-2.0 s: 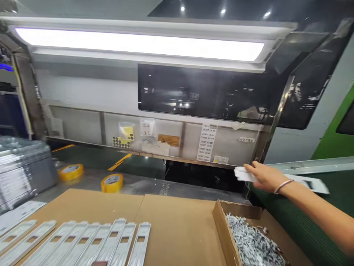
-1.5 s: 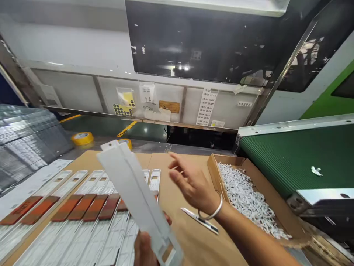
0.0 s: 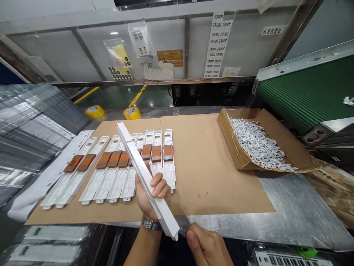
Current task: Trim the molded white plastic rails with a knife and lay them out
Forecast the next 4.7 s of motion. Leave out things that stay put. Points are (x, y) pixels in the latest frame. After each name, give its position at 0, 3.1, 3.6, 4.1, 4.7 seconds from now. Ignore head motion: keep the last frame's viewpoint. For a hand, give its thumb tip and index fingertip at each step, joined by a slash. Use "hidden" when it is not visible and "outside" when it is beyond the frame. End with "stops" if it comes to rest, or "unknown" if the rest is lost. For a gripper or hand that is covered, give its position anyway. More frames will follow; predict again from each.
long white plastic rail: (147, 181) (160, 180) (143, 187) (160, 169) (161, 169)
small trimming knife: (185, 236) (218, 200) (241, 195) (214, 206) (192, 219)
left hand: (141, 173)/(146, 165) (160, 187)/(161, 181) (129, 182)/(149, 172) (172, 174)/(167, 170) (172, 175)/(167, 172)
right hand: (187, 232)/(194, 249) (218, 206)/(216, 191) (224, 194)/(219, 190) (216, 214)/(204, 201) (196, 220)/(198, 234)

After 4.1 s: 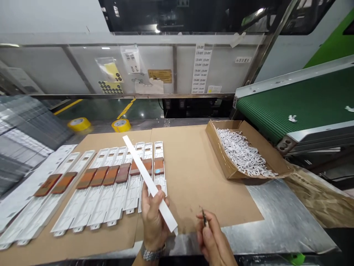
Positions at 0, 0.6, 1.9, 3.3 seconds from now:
long white plastic rail: (150, 185) (150, 184) (146, 183) (123, 187)
small trimming knife: (205, 219) (183, 237) (202, 233) (190, 220)
left hand: (162, 188)/(157, 185) (162, 190)/(157, 187) (151, 186)/(145, 177) (164, 192)/(141, 191)
right hand: (206, 228)/(194, 215) (187, 238)/(190, 253) (201, 237)/(190, 238) (194, 229)/(190, 219)

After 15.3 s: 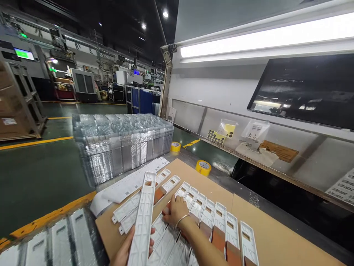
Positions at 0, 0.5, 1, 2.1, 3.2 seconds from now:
long white plastic rail: (143, 220) (154, 225) (156, 225) (165, 244) (109, 239)
red-brown weight block: hidden (170, 205) (169, 215) outside (107, 235)
left hand: (140, 222)/(150, 228) (152, 212)/(159, 216) (153, 220)/(153, 216) outside/(165, 251) (108, 240)/(106, 230)
right hand: (164, 211)/(169, 197) (167, 206)/(170, 202) (167, 233)/(172, 194) (175, 222)/(168, 228) (137, 249)/(135, 248)

